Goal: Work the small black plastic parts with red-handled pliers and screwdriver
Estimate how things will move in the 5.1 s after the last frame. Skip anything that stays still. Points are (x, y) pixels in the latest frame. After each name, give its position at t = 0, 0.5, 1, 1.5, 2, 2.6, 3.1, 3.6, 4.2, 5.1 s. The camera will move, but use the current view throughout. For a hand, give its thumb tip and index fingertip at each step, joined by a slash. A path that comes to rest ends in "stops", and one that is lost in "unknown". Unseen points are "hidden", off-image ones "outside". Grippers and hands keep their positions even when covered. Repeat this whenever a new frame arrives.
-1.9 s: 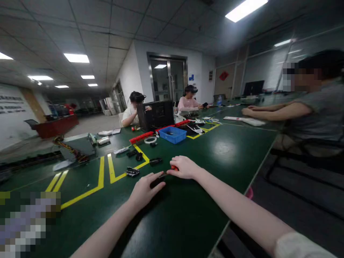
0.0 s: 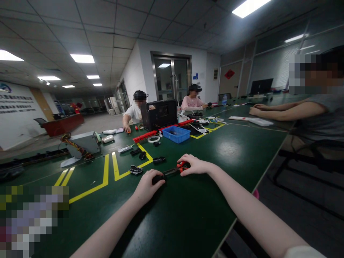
right hand: (182, 175)/(178, 163) (176, 167)/(177, 161) (181, 165)/(175, 163) (180, 167)/(176, 165) (179, 168)/(177, 166) stops

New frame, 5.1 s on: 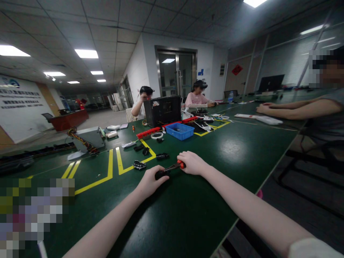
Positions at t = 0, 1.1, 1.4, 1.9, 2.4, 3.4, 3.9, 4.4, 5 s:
left hand: (167, 177)/(166, 173) (166, 175)/(168, 166) (166, 175)/(169, 165) (166, 175)/(169, 165) (166, 175)/(169, 166) (167, 176)/(169, 166) (167, 177)/(169, 170) stops

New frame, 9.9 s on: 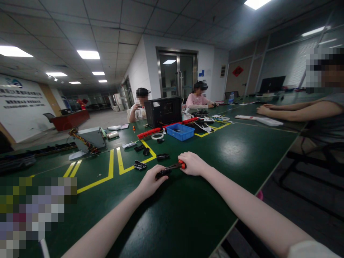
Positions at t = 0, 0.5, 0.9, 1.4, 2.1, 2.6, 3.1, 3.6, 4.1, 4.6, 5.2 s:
left hand: (167, 176)/(168, 171) (167, 176)/(168, 171) (167, 173)/(167, 169) (167, 173)/(167, 169) (166, 173)/(167, 169) (166, 174)/(169, 165) stops

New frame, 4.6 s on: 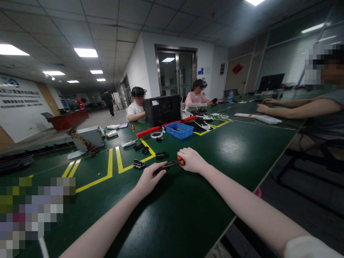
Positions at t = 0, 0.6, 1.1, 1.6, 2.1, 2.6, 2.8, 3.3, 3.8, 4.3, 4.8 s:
left hand: (165, 171)/(168, 162) (166, 172)/(168, 163) (166, 171)/(168, 162) (166, 171)/(168, 167) stops

